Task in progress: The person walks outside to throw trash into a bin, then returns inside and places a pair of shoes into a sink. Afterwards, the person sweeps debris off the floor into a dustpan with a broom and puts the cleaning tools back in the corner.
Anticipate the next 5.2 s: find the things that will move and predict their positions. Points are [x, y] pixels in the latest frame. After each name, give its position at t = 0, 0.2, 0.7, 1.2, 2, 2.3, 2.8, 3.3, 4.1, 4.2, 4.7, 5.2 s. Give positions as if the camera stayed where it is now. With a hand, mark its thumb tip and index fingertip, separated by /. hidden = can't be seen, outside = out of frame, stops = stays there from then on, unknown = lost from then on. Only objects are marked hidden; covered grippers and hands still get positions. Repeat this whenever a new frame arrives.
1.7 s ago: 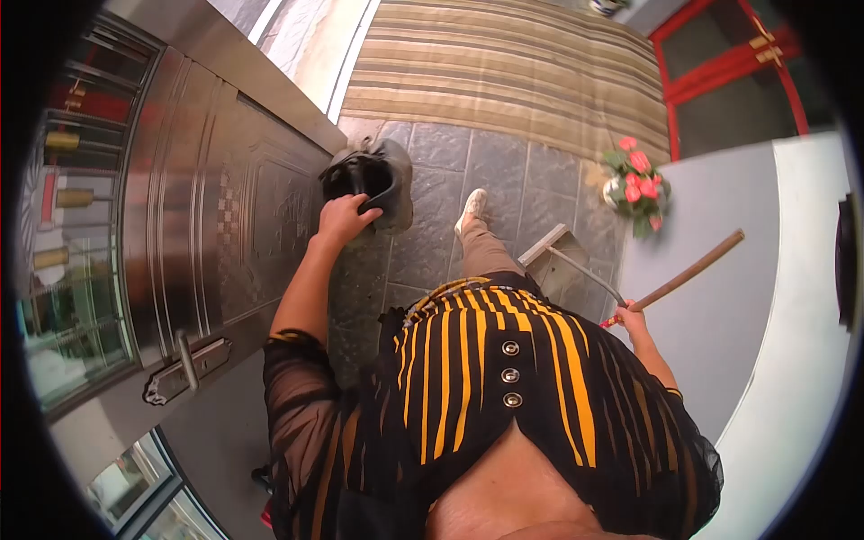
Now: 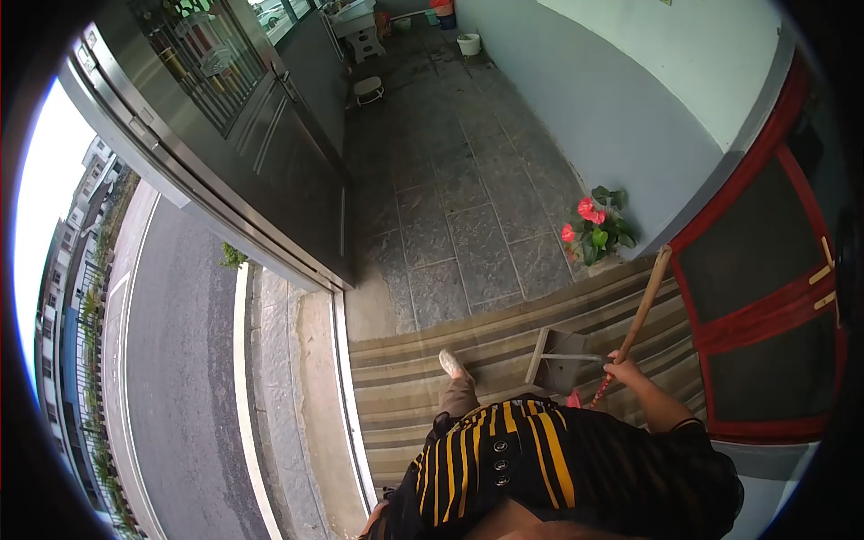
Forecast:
pair of dirty gray shoes: hidden hidden [339, 234] [344, 157] [354, 89] [354, 101] [356, 80] [365, 32] [383, 2] outside outside outside
red broom with wooden handle: [621, 355] [597, 309] [548, 195] [523, 121] [484, 58] [469, 39] [452, 23] [445, 15] [432, 5] [432, 6] outside outside
gray long-handled dustpan: [559, 360] [534, 308] [506, 210] [483, 136] [457, 69] [447, 50] [431, 35] [428, 24] [419, 15] [420, 15] [420, 11] [420, 7]
left hand: [454, 394]/[437, 399] [391, 399]/[379, 401] [341, 246]/[332, 254] [362, 207]/[353, 223] [354, 88]/[346, 94] [362, 93]/[359, 102] [358, 73]/[353, 81] [364, 29]/[359, 32] [381, 2]/[380, 6] outside/[383, 0] outside outside
right hand: [605, 368]/[609, 359] [582, 316]/[587, 308] [535, 203]/[538, 204] [512, 128]/[516, 129] [477, 61]/[481, 62] [464, 42]/[467, 42] [446, 25]/[449, 26] [440, 17]/[443, 18] [427, 8]/[429, 9] [427, 8]/[429, 9] [424, 1]/[425, 2] [425, 1]/[427, 2]

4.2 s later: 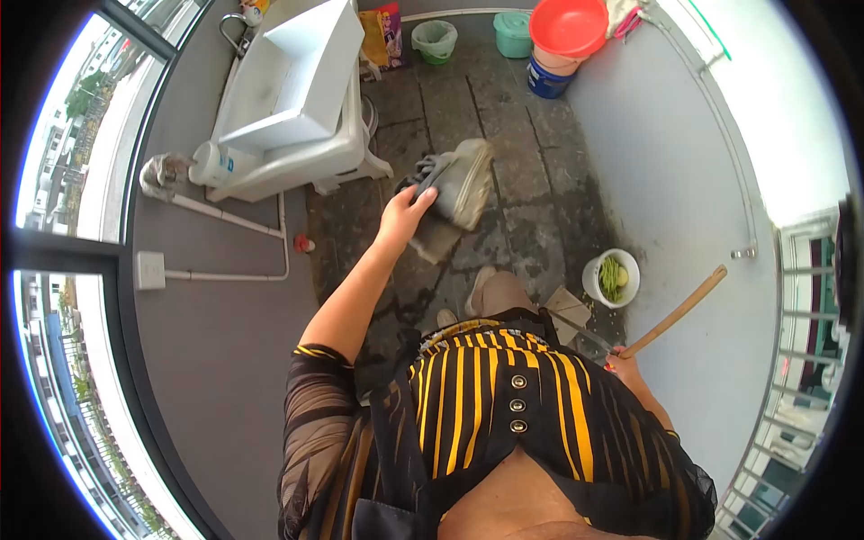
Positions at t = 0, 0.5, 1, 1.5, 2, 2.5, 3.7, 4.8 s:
pair of dirty gray shoes: [448, 192] outside outside outside outside outside [324, 13] [324, 13]
red broom with wooden handle: [629, 352] [631, 203] [616, 140] [591, 77] [575, 65] [563, 33] [521, 5] [527, 27]
gray long-handled dustpan: [567, 315] [562, 206] [548, 117] [554, 80] [509, 61] [501, 36] [469, 15] [497, 19]
left hand: [433, 193]/[425, 194] [489, 15]/[480, 6] outside outside outside outside outside [503, 23]/[500, 28]
right hand: [608, 355]/[611, 349] [608, 215]/[608, 213] [591, 145]/[593, 145] [575, 78]/[579, 81] [559, 69]/[561, 70] [547, 39]/[549, 39] [509, 9]/[510, 8] [531, 27]/[531, 30]

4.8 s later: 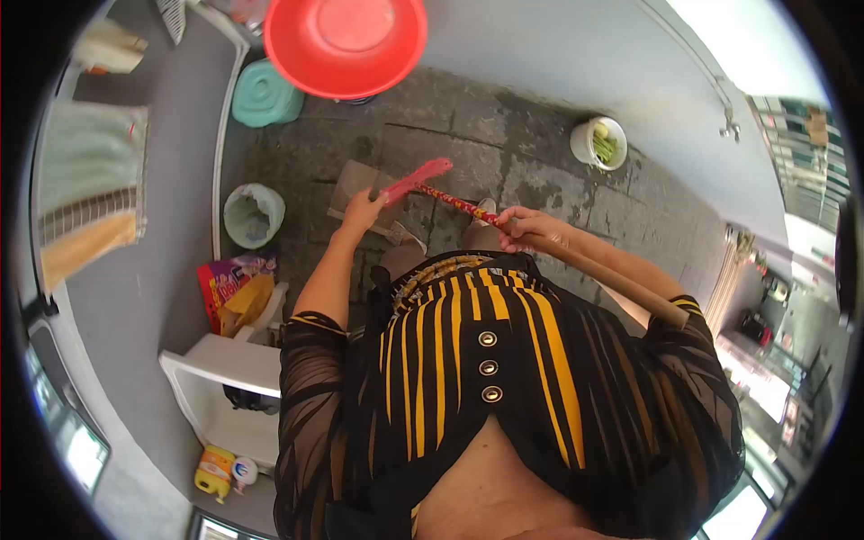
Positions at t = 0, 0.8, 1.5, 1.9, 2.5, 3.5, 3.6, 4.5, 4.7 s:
red broom with wooden handle: [502, 223] [653, 254] [691, 233] [675, 231] [676, 228] [678, 239] [673, 239] [679, 252] [668, 248]
gray long-handled dustpan: [362, 193] [544, 156] [632, 177] [649, 196] [659, 191] [654, 197] [655, 198] [640, 194] [638, 193]
left hand: [387, 195]/[379, 192] [533, 146]/[520, 161] [625, 174]/[616, 185] [648, 188]/[642, 200] [657, 194]/[649, 204] [653, 193]/[645, 202] [655, 195]/[646, 203] [642, 202]/[628, 198] [640, 200]/[626, 196]
right hand: [519, 227]/[506, 216] [658, 275]/[650, 264] [688, 236]/[687, 235] [673, 244]/[673, 237] [676, 239]/[676, 230] [677, 257]/[678, 245] [673, 258]/[673, 245] [678, 268]/[677, 261] [666, 263]/[667, 256]

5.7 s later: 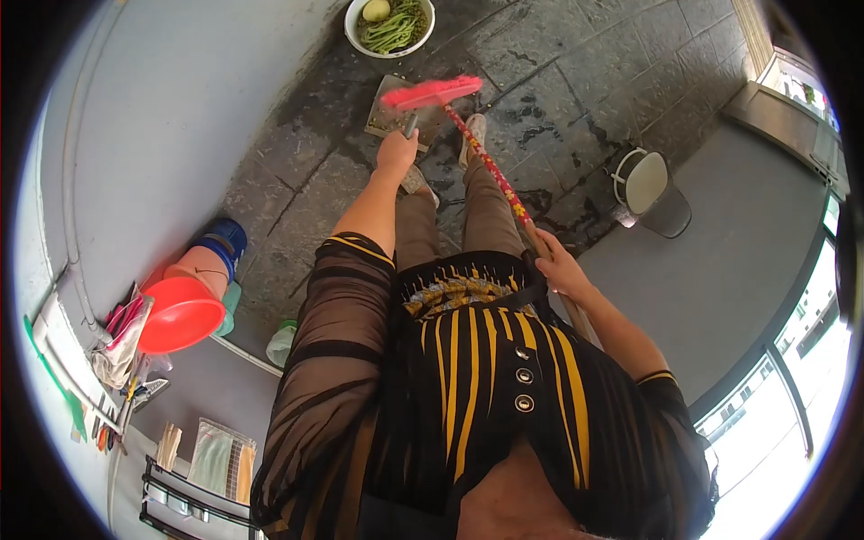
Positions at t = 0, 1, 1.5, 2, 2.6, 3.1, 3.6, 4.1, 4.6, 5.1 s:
red broom with wooden handle: [521, 213] [574, 185] [517, 241] [492, 231] [474, 218] [577, 225] [629, 218] [657, 175] [663, 113] [674, 85]
gray long-handled dustpan: [401, 112] [398, 128] [395, 131] [385, 133] [366, 146] [336, 177] [279, 230] [460, 2] outside outside
left hand: [415, 132]/[407, 137] [396, 150]/[384, 160] [394, 157]/[383, 161] [385, 161]/[371, 157] [369, 177]/[359, 177] [292, 237]/[293, 244] [222, 218]/[237, 195] outside unknown
right hand: [543, 258]/[542, 225] [569, 225]/[577, 201] [535, 283]/[534, 253] [507, 270]/[512, 241] [496, 260]/[494, 230] [582, 263]/[587, 235] [630, 234]/[633, 227] [671, 205]/[665, 188] [696, 161]/[685, 145] [709, 122]/[695, 108]

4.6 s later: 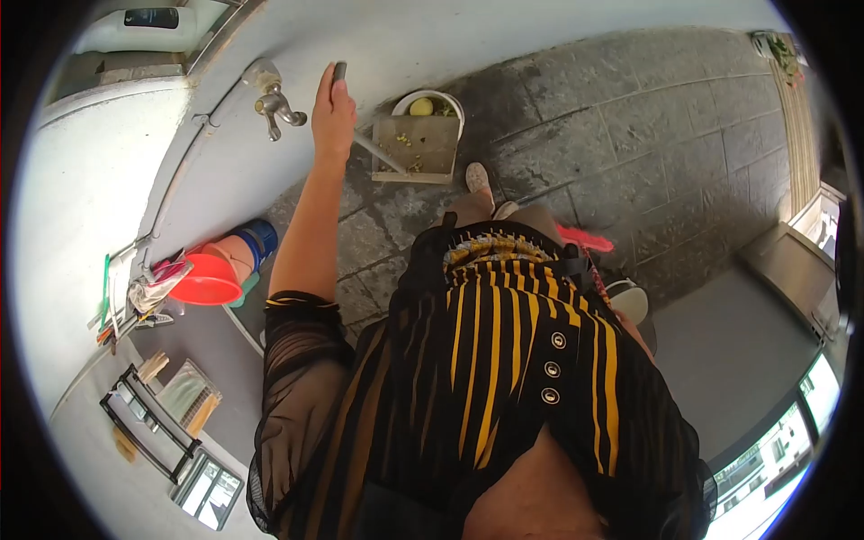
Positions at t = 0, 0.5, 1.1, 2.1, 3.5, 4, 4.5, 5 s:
red broom with wooden handle: [597, 277] [626, 251] [632, 244] [631, 275] [764, 254] [787, 258] [816, 233] [822, 216]
gray long-handled dustpan: [413, 148] [431, 125] [442, 122] [487, 79] [815, 133] [789, 112] [808, 121] hidden
left hand: [342, 84]/[343, 74] [377, 46]/[372, 38] [394, 27]/[389, 22] [426, 80]/[433, 103] unknown
right hand: [607, 325]/[611, 308] [643, 293]/[641, 275] [649, 276]/[646, 260] [637, 302]/[638, 285] [765, 255]/[764, 254] [787, 258]/[789, 257] [816, 235]/[816, 234] [822, 220]/[823, 217]

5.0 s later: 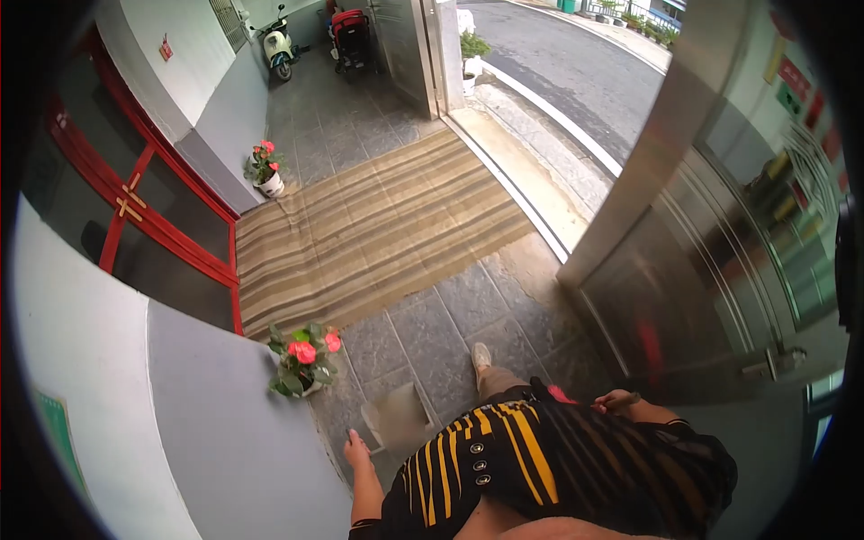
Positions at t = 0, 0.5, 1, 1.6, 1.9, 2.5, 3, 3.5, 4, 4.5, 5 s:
red broom with wooden handle: [594, 406] [524, 216] [454, 142] [417, 83] [386, 68] [364, 55] [329, 42] [305, 34] [299, 28] [302, 25] [310, 21]
gray long-handled dustpan: [398, 416] [350, 234] [322, 190] [318, 144] [309, 124] [299, 96] [292, 90] [285, 77] [283, 60] [286, 46] [296, 32]
left hand: [353, 432]/[361, 442] [295, 286]/[300, 295] [296, 189]/[296, 194] [288, 156]/[290, 157] [284, 131]/[285, 132] [280, 102]/[281, 102] [273, 94]/[274, 94] [269, 80]/[269, 80] [268, 62]/[269, 63] [278, 47]/[278, 49] [289, 33]/[288, 35]
right hand: [601, 402]/[597, 403] [528, 212]/[529, 213] [459, 140]/[461, 143] [418, 79]/[419, 80] [388, 66]/[389, 68] [365, 54]/[365, 54] [330, 41]/[329, 42] [306, 33]/[306, 34] [299, 27]/[299, 28] [303, 24]/[302, 25] [310, 21]/[310, 22]

